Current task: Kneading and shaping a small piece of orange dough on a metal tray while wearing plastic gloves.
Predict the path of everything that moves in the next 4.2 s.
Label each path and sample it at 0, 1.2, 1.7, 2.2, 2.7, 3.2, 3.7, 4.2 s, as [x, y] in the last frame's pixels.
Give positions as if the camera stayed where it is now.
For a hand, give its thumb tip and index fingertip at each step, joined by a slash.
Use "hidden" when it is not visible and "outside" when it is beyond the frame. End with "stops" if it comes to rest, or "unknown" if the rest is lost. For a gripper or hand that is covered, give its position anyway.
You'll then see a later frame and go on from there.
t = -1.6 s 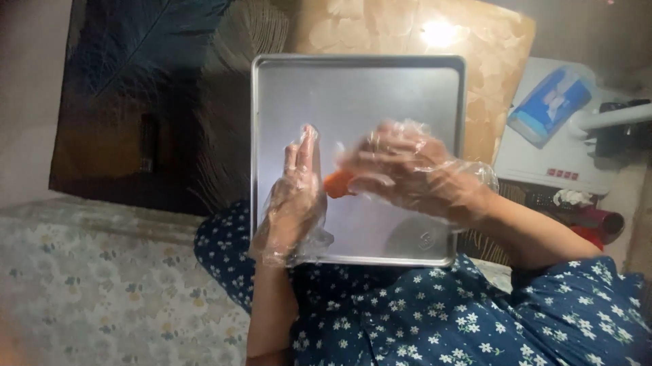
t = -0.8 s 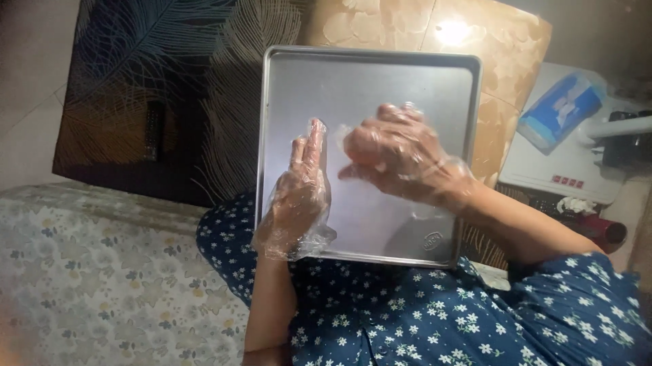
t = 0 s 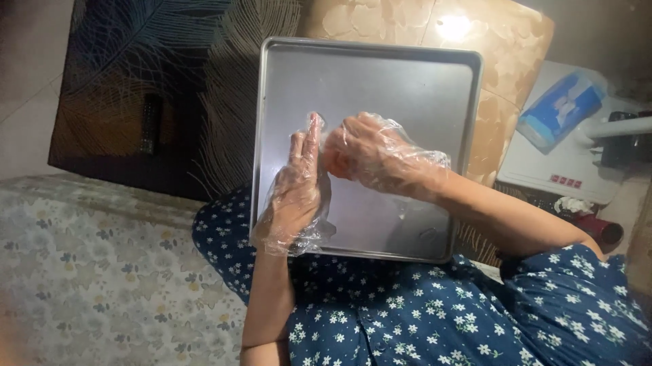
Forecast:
orange dough: [341, 160] [342, 173] [347, 147] [340, 170] [350, 156] [340, 155] [348, 158] [345, 152]
right hand: [335, 173]/[339, 153] [332, 186]/[325, 173] [356, 180]/[352, 156] [336, 192]/[318, 170] [337, 154]/[359, 156] [339, 178]/[333, 153] [335, 168]/[358, 160] [353, 174]/[353, 149]

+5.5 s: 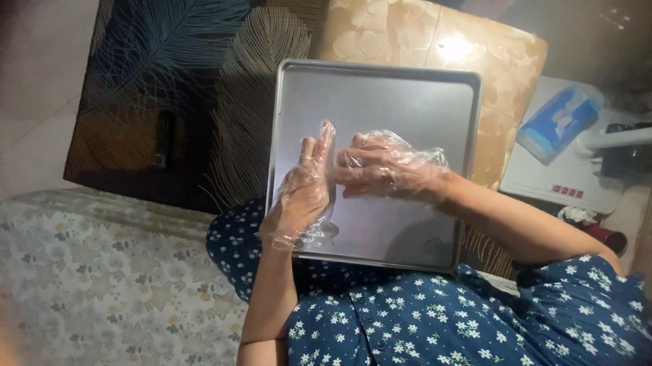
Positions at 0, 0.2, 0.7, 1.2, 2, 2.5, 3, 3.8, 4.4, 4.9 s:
orange dough: [352, 172] [352, 175] [362, 157] [364, 158] [372, 159] [358, 154] [373, 145] [370, 149] [378, 169] [370, 162]
right hand: [347, 201]/[334, 183] [341, 186]/[348, 180] [354, 196]/[357, 167] [346, 170]/[335, 149] [372, 174]/[375, 160] [367, 139]/[360, 137] [364, 181]/[373, 152] [350, 155]/[363, 158] [368, 210]/[368, 152] [364, 164]/[374, 158]

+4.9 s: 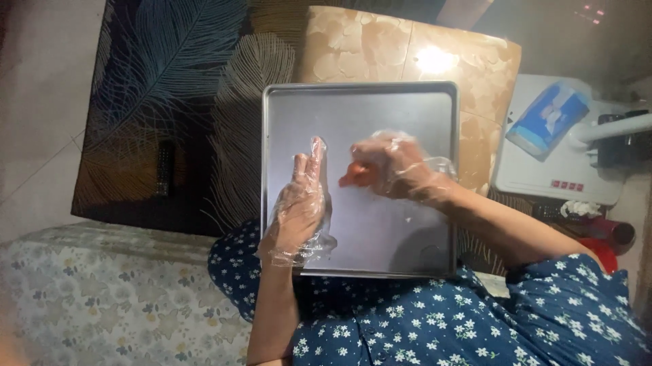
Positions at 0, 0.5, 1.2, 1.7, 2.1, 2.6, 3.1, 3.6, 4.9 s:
orange dough: [359, 175] [357, 161] [373, 162] [362, 175] [354, 165] [343, 159] [363, 164] [356, 154] [364, 138]
left hand: [314, 187]/[315, 147] [313, 184]/[319, 146] [316, 183]/[313, 143] [320, 185]/[323, 146] [342, 206]/[340, 144] [338, 179]/[347, 154] [347, 166]/[353, 156] [343, 154]/[341, 154] [359, 150]/[359, 144]
right hand: [354, 177]/[362, 171] [352, 187]/[349, 168] [340, 176]/[369, 168] [362, 197]/[348, 163] [344, 177]/[339, 169] [359, 171]/[357, 160] [375, 180]/[364, 144] [369, 148]/[369, 149] [370, 145]/[362, 120]

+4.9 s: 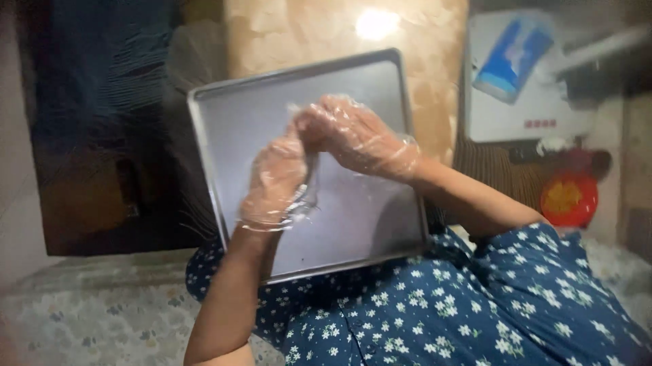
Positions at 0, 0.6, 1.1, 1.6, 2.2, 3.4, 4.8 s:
orange dough: [311, 132] [310, 154] [309, 147] [313, 166] [303, 150] [308, 149] [301, 174]
left hand: [308, 147]/[308, 140] [316, 178]/[302, 148] [309, 158]/[306, 148] [334, 190]/[308, 135] [325, 166]/[296, 126] [304, 155]/[295, 153] [274, 219]/[280, 150]
right hand: [318, 140]/[303, 115] [320, 159]/[298, 145] [319, 151]/[308, 139] [307, 176]/[296, 154] [302, 154]/[295, 146] [317, 155]/[303, 131] [348, 174]/[330, 166]

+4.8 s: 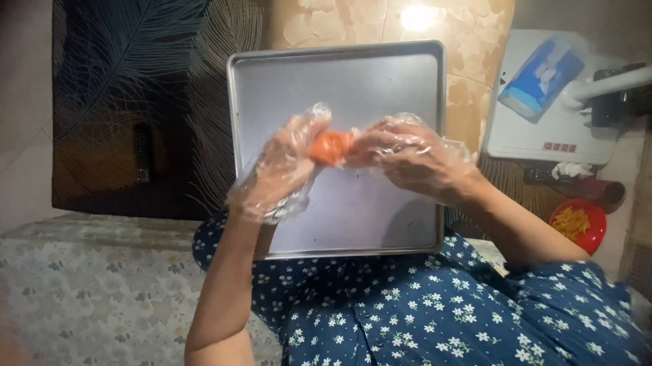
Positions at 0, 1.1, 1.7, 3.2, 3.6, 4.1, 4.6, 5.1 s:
left hand: [299, 186]/[313, 121] [406, 211]/[380, 151] [410, 183]/[428, 172] [392, 218]/[386, 218] [323, 156]/[329, 141] [305, 155]/[309, 161] [321, 163]/[335, 147] [319, 154]/[320, 153]
right hand: [374, 157]/[358, 147] [434, 103]/[375, 66] [483, 102]/[409, 19] [335, 164]/[321, 110] [342, 148]/[348, 145] [356, 165]/[363, 160] [351, 170]/[348, 149] [351, 154]/[352, 148]

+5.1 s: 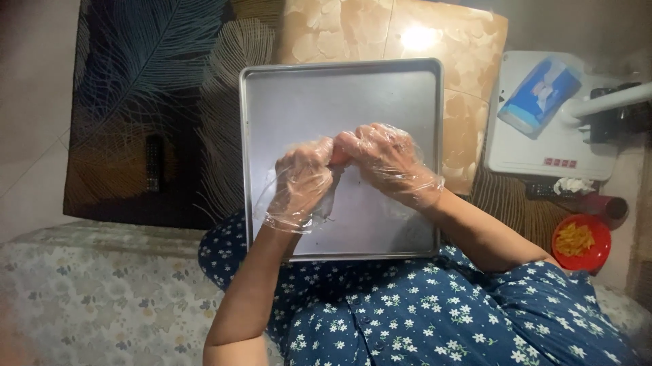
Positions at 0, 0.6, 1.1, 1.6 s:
left hand: [321, 162]/[321, 162] [337, 175]/[336, 164] [326, 169]/[326, 162] [258, 179]/[250, 170]
right hand: [349, 160]/[350, 154] [361, 166]/[362, 159] [365, 162]/[365, 158] [427, 166]/[442, 130]

